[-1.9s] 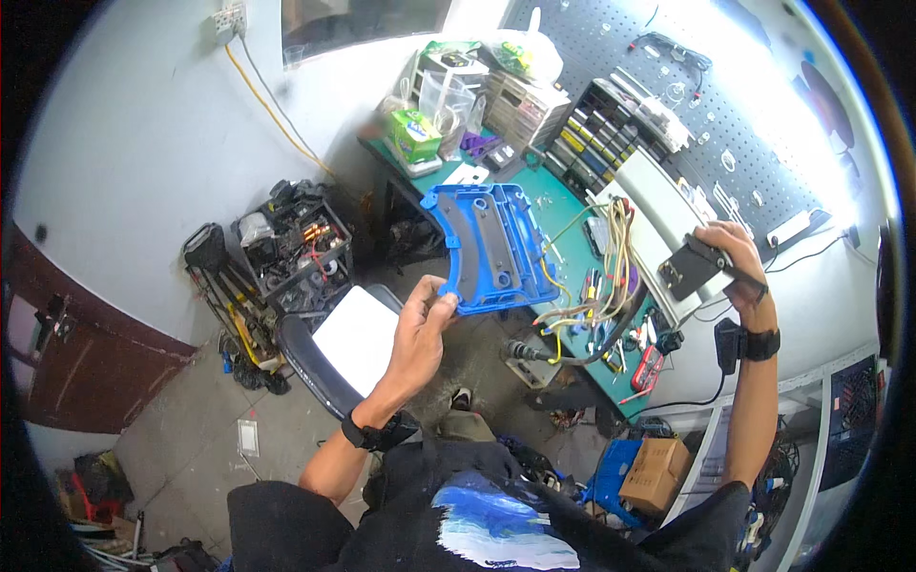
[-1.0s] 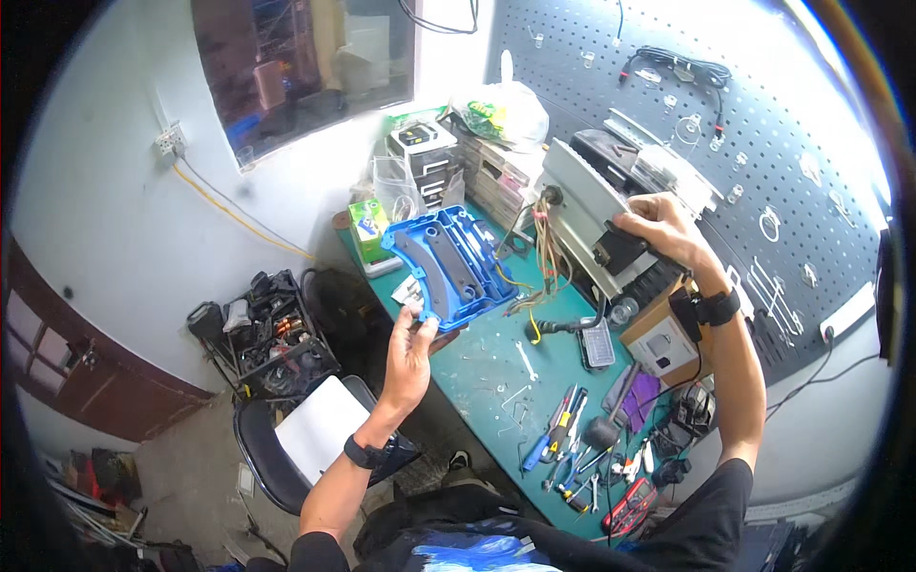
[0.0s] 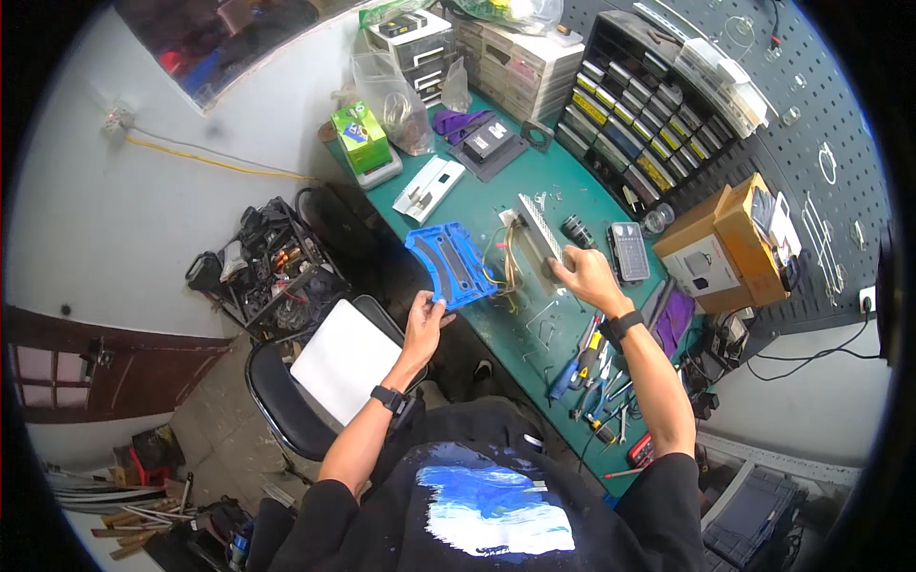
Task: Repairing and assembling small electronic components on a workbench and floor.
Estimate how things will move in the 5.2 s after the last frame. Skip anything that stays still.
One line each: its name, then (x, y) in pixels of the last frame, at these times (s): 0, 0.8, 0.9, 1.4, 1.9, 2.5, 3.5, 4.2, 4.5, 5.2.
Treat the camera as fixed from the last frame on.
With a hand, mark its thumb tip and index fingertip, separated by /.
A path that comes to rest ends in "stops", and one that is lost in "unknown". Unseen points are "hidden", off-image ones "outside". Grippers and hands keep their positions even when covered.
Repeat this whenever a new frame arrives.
blue plastic cover: (451, 265) (434, 278) (434, 279) (437, 281) (436, 282) (435, 282) (443, 283) (434, 276) stops
metal panel with wires and thick cable: (540, 236) (515, 263) stops
blue-handled needle-nose pliers: (591, 392) (591, 392) (591, 392) (591, 392) (591, 392) (598, 382) (487, 322) (478, 300) (485, 302) (490, 292)
left hand: (442, 300)/(443, 300) (424, 312)/(421, 313) (426, 309)/(423, 310) (438, 304)/(434, 299) (439, 303)/(435, 299) (437, 304)/(430, 299) (445, 298)/(441, 286) (435, 295)/(431, 281) stops
right hand: (554, 261)/(569, 269) (529, 283)/(547, 289) (537, 287)/(552, 286) (586, 405)/(594, 403) (611, 406)/(619, 405) (587, 404)/(612, 396) (490, 343)/(500, 331) (489, 320)/(486, 314) (495, 315)/(502, 305) (504, 307)/(510, 297)

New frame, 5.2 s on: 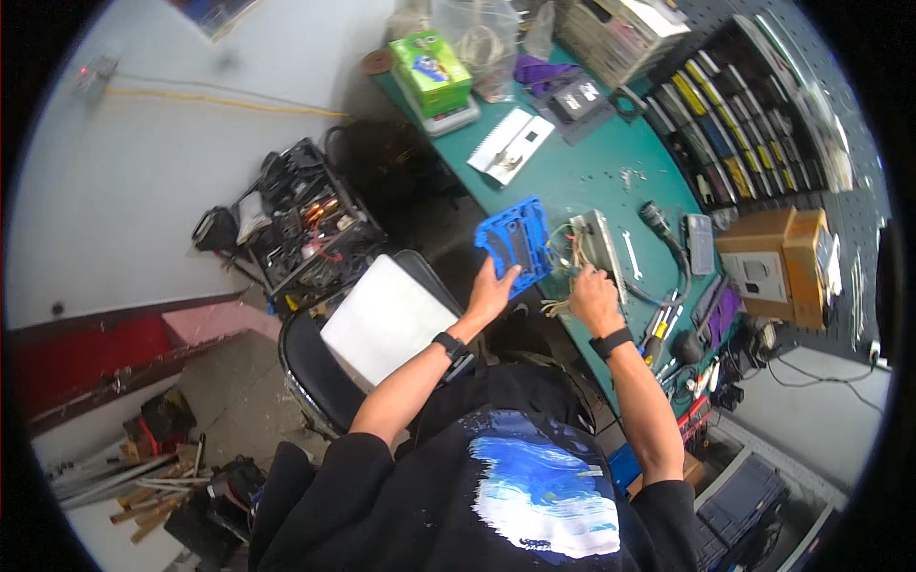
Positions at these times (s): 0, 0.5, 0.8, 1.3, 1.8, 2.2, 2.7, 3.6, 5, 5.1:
blue-handled needle-nose pliers: (575, 275) (574, 272) (577, 273) (575, 271) (572, 269) (568, 279) (569, 291) (533, 302) (563, 283) (560, 283)
right hand: (582, 287)/(589, 278) (583, 280)/(589, 275) (582, 282)/(588, 276) (582, 282)/(587, 276) (578, 282)/(585, 276) (576, 288)/(582, 280) (565, 301)/(560, 306) (525, 324)/(514, 316) (560, 297)/(561, 293) (558, 298)/(557, 293)

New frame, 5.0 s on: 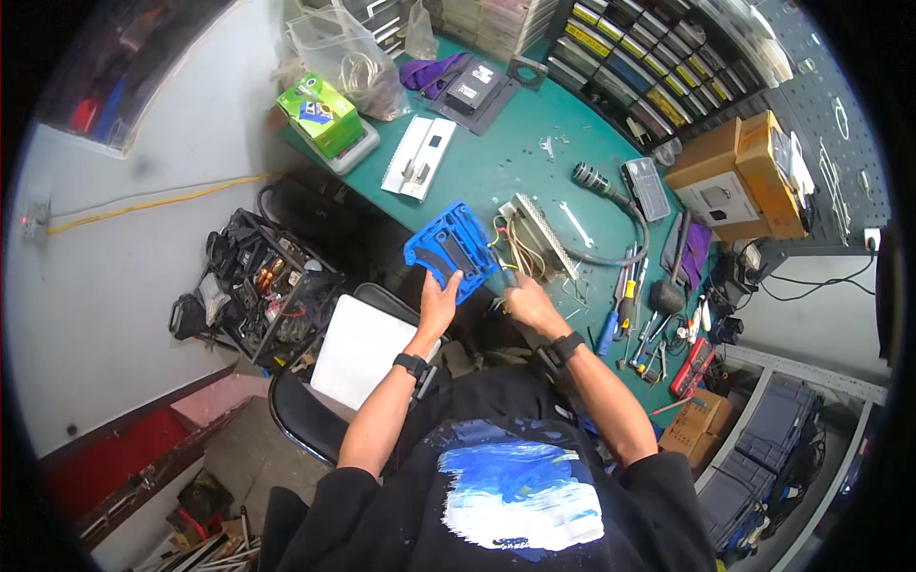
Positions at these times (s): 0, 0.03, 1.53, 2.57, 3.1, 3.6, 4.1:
blue-handled needle-nose pliers: (508, 276) (505, 278) (503, 288) (514, 275) (513, 287) (512, 295) (517, 297)
right hand: (512, 290)/(513, 285) (510, 291)/(509, 287) (505, 308)/(496, 301) (521, 291)/(526, 279) (515, 295)/(503, 290) (514, 310)/(506, 305) (517, 312)/(525, 292)

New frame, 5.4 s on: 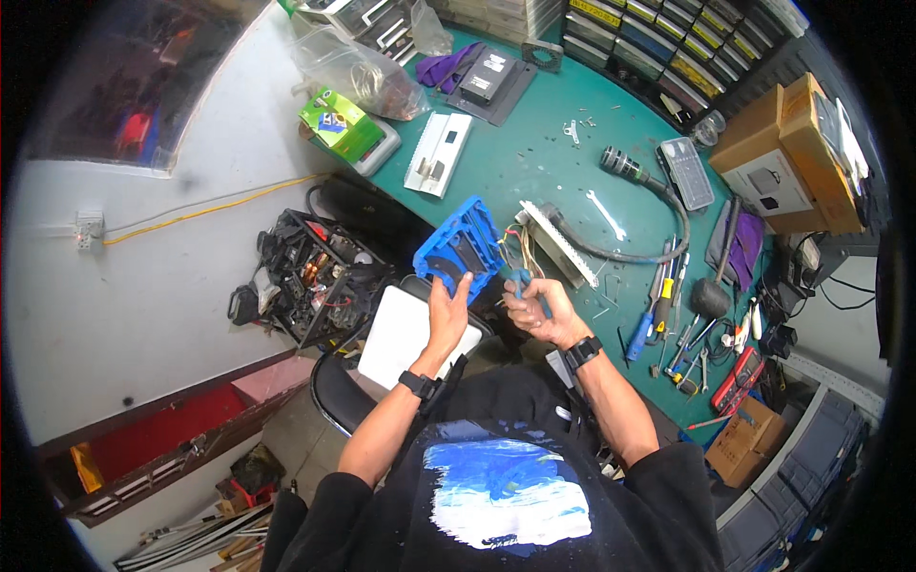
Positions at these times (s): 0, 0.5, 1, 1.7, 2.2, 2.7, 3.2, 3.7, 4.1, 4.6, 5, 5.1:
blue plastic cover: (461, 247) (475, 255) (484, 252) (478, 261) (480, 260) (467, 251) (444, 252) (427, 259) stops
blue-handled needle-nose pliers: (522, 282) (520, 275) (527, 277) (521, 277) (513, 274) (528, 274) (518, 287) (493, 306) (478, 295) (476, 297) (478, 290) (480, 288)
left hand: (469, 275)/(462, 267) (483, 275)/(475, 263) (487, 270)/(489, 264) (493, 279)/(484, 269) (494, 280)/(488, 273) (474, 268)/(466, 257) (453, 272)/(446, 259) (438, 281)/(432, 270) stops
right hand: (527, 294)/(517, 290) (531, 290)/(525, 287) (540, 276)/(526, 278) (513, 292)/(531, 291) (525, 277)/(515, 279) (517, 288)/(513, 287) (512, 313)/(507, 301) (500, 330)/(485, 321) (483, 314)/(471, 311) (481, 314)/(472, 312) (486, 310)/(477, 309) (486, 306)/(477, 306)

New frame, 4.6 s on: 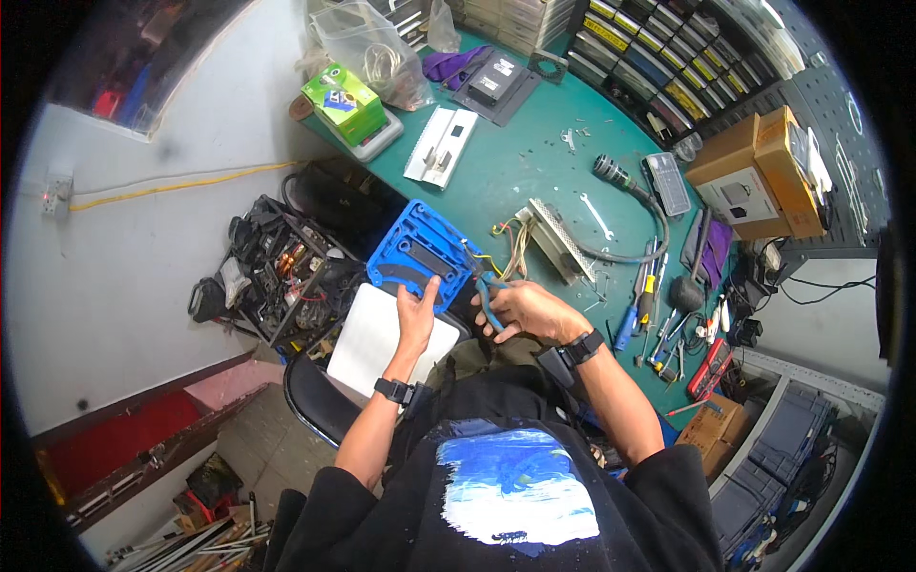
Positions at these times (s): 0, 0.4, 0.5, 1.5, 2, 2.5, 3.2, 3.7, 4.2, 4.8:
blue plastic cover: (424, 256) (425, 253) (426, 253) (461, 248) (485, 235) (501, 204) (474, 216) (477, 216) (483, 216) (458, 250)
blue-handled needle-nose pliers: (485, 286) (487, 280) (487, 278) (511, 274) (510, 268) (509, 247) (491, 272) (495, 264) (515, 277) (504, 276)
left hand: (436, 278)/(427, 270) (436, 277)/(427, 268) (439, 278)/(430, 267) (459, 277)/(451, 272) (456, 264)/(463, 236) (488, 218)/(485, 195) (471, 218)/(458, 195) (471, 219)/(463, 196) (474, 223)/(462, 204) (458, 255)/(440, 240)
right hand: (492, 302)/(478, 302) (497, 299)/(483, 300) (496, 295)/(482, 297) (508, 294)/(511, 300) (517, 275)/(523, 270) (521, 251)/(524, 246) (491, 277)/(484, 278) (509, 275)/(514, 265) (517, 293)/(523, 290) (504, 263)/(495, 272)

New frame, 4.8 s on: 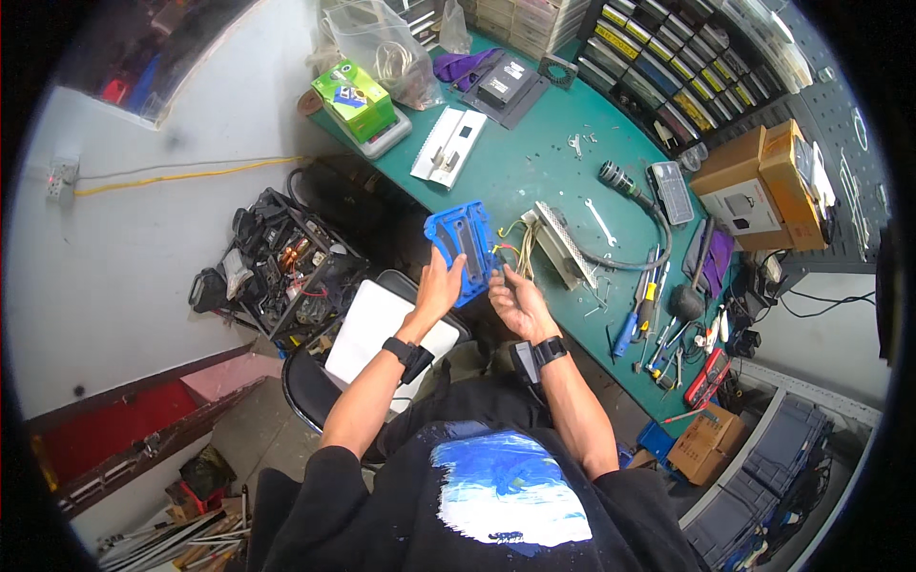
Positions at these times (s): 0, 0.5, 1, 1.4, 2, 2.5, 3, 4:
blue plastic cover: (462, 250) (431, 273) (426, 272) (425, 271) (433, 268) (437, 267) (436, 259) (449, 225)
blue-handled needle-nose pliers: (507, 277) (527, 279) (504, 306) (499, 304) (507, 293) (502, 297) (504, 306) (598, 267)
short yellow wire: (493, 260) (493, 260) (493, 260) (493, 260) (502, 268) (498, 269) (496, 266) (576, 208)
left hand: (462, 255)/(445, 239) (426, 283)/(413, 270) (424, 285)/(412, 266) (424, 284)/(412, 265) (429, 280)/(418, 263) (433, 278)/(421, 263) (425, 263)/(418, 245) (437, 225)/(430, 215)
right hand: (507, 265)/(498, 273) (520, 291)/(518, 278) (511, 328)/(510, 313) (508, 321)/(503, 313) (521, 314)/(518, 302) (509, 309)/(511, 303) (511, 322)/(504, 322) (594, 278)/(584, 272)

